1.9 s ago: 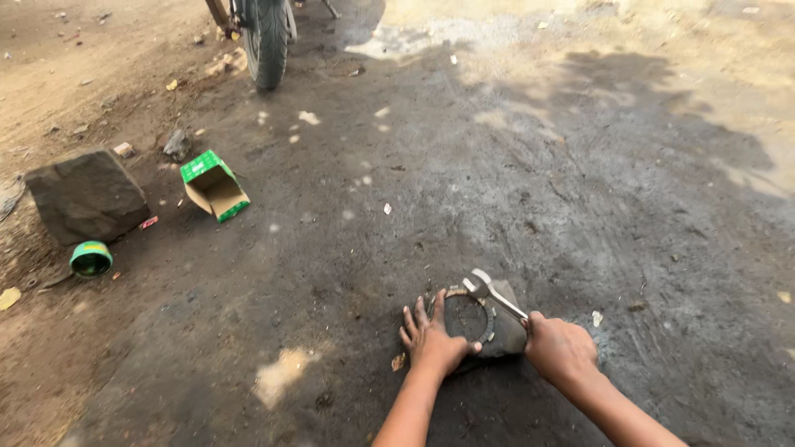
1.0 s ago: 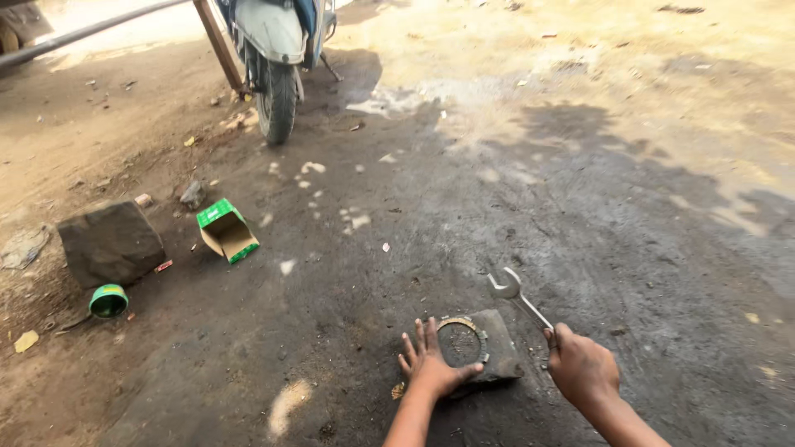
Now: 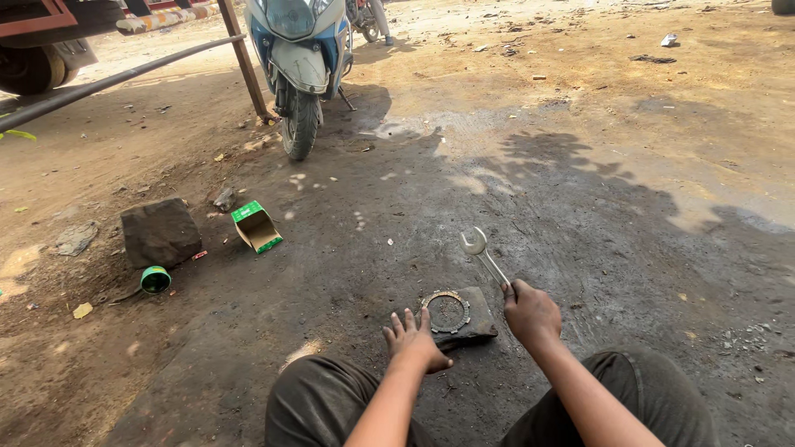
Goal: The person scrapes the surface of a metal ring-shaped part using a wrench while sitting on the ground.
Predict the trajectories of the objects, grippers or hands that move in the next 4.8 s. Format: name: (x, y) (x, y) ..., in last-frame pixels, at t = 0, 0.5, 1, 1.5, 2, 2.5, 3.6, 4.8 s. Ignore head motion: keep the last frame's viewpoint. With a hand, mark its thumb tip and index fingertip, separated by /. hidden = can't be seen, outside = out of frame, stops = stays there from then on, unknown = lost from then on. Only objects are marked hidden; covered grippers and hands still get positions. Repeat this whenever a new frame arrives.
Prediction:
silver open-ended wrench: (499, 276) (520, 313) (515, 288) (515, 286) (514, 284) (514, 284) (508, 283) (471, 289)
toothed metal ring (clutch plate): (445, 313) (445, 313) (447, 312) (439, 301) (422, 281) (432, 297) (456, 288) (452, 276)
left hand: (450, 364)/(420, 307) (432, 357)/(407, 316) (427, 297)/(411, 290) (422, 270)/(417, 274) (427, 250)/(423, 255) (407, 282)/(411, 287) (469, 304)/(442, 262) (464, 297)/(431, 268)
right hand: (505, 286)/(512, 299) (516, 314)/(516, 326) (510, 290)/(510, 307) (510, 287)/(509, 299) (510, 283)/(508, 298) (510, 284)/(509, 298) (503, 288)/(503, 299) (481, 300)/(477, 286)

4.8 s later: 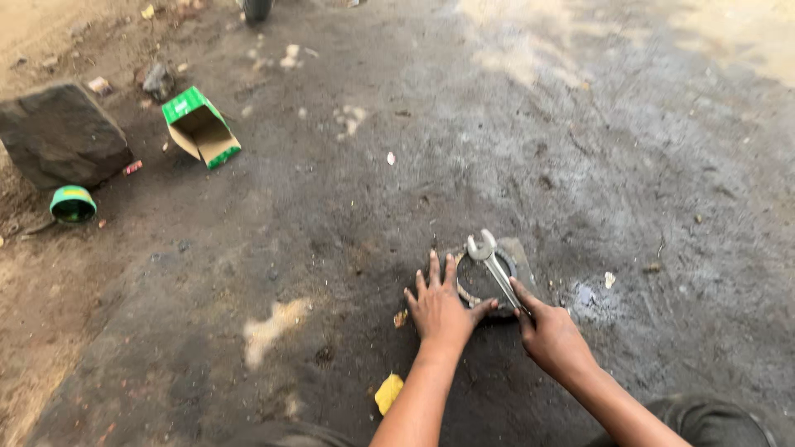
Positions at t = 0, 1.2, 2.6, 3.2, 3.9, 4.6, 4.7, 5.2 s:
silver open-ended wrench: (508, 291) (511, 281) (511, 272) (527, 254) (501, 285) (517, 266) (503, 292) (525, 265)
right hand: (523, 311)/(517, 285) (519, 302)/(516, 263) (524, 299)/(522, 260) (531, 286)/(530, 251) (518, 307)/(510, 274) (521, 298)/(518, 264) (519, 309)/(513, 277) (523, 302)/(525, 289)

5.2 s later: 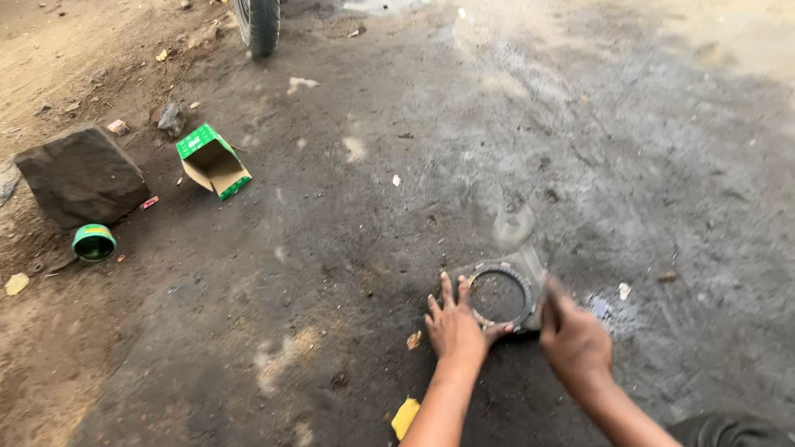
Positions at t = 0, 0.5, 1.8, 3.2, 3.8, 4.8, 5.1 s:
silver open-ended wrench: (537, 278) (563, 292) (531, 269) (525, 286) (529, 297) (522, 275) (537, 260)
left hand: (512, 330)/(458, 276) (513, 336)/(460, 281) (505, 326)/(450, 273) (506, 329)/(447, 272) (496, 307)/(450, 266) stops
right hand: (537, 315)/(538, 302) (570, 303)/(554, 293) (532, 307)/(533, 313) (536, 307)/(547, 319) (538, 307)/(540, 327) (534, 292)/(536, 302) (540, 294)/(546, 310)

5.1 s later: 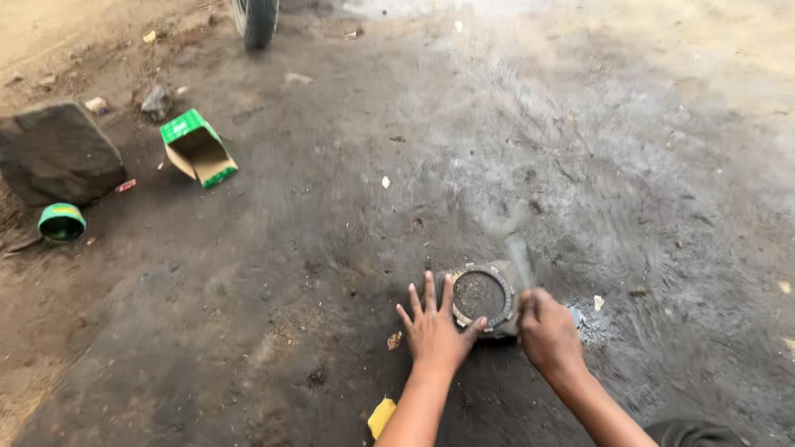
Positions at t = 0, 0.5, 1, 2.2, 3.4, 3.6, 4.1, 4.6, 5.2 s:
silver open-ended wrench: (524, 273) (520, 288) (500, 306) (510, 285) (520, 284) (510, 286) (558, 292) (516, 312) (509, 312)
right hand: (525, 306)/(529, 323) (528, 302)/(527, 311) (511, 324)/(519, 331) (517, 296)/(522, 310) (515, 321)/(520, 323) (519, 303)/(524, 305) (558, 300)/(552, 318) (523, 327)/(511, 327) (510, 331)/(513, 300)

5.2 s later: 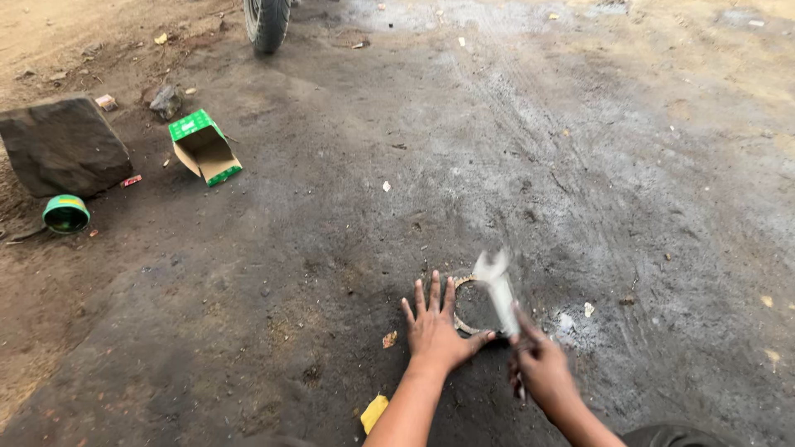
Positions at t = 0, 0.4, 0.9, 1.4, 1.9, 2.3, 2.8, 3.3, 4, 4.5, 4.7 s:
silver open-ended wrench: (507, 318) (495, 321) (494, 313) (494, 323) (500, 322) (498, 302) (501, 302) (501, 300) (498, 313) (470, 322) (481, 320)
left hand: (493, 338)/(447, 277) (494, 340)/(447, 279) (497, 335)/(448, 274) (496, 345)/(449, 284) (497, 341)/(448, 283) (492, 346)/(442, 287) (494, 345)/(444, 287) (490, 342)/(443, 286) (494, 346)/(444, 291) (477, 339)/(424, 284) (477, 339)/(427, 284)
right hand: (507, 337)/(511, 307) (503, 327)/(504, 303) (501, 337)/(500, 309) (504, 356)/(501, 326) (509, 349)/(507, 315) (502, 335)/(503, 303) (507, 333)/(507, 305) (503, 342)/(504, 315) (509, 328)/(510, 297) (480, 342)/(476, 316) (488, 338)/(488, 317)

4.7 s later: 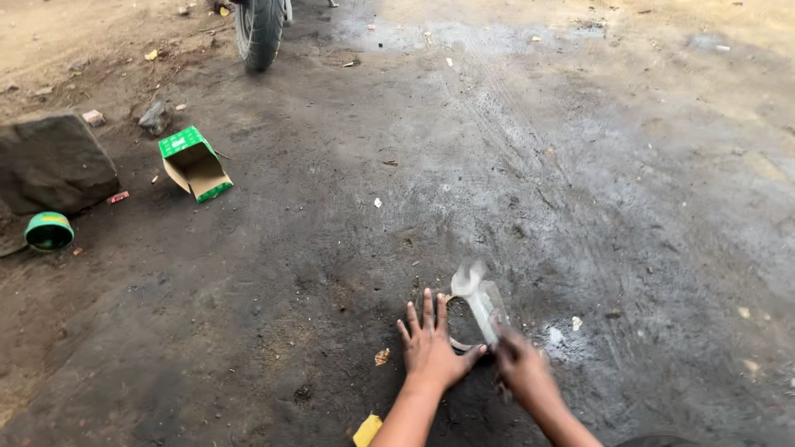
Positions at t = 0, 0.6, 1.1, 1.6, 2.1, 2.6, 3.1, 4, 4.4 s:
silver open-ended wrench: (488, 328) (493, 336) (509, 325) (493, 329) (505, 306) (487, 305) (489, 327) (490, 319) (494, 314)
right hand: (495, 347)/(495, 325) (498, 355)/(497, 326) (510, 340)/(503, 344) (502, 348)/(503, 363) (509, 323)/(508, 350) (498, 332)/(498, 341) (497, 342)/(504, 344) (504, 343)/(514, 346) (505, 344)/(515, 348)

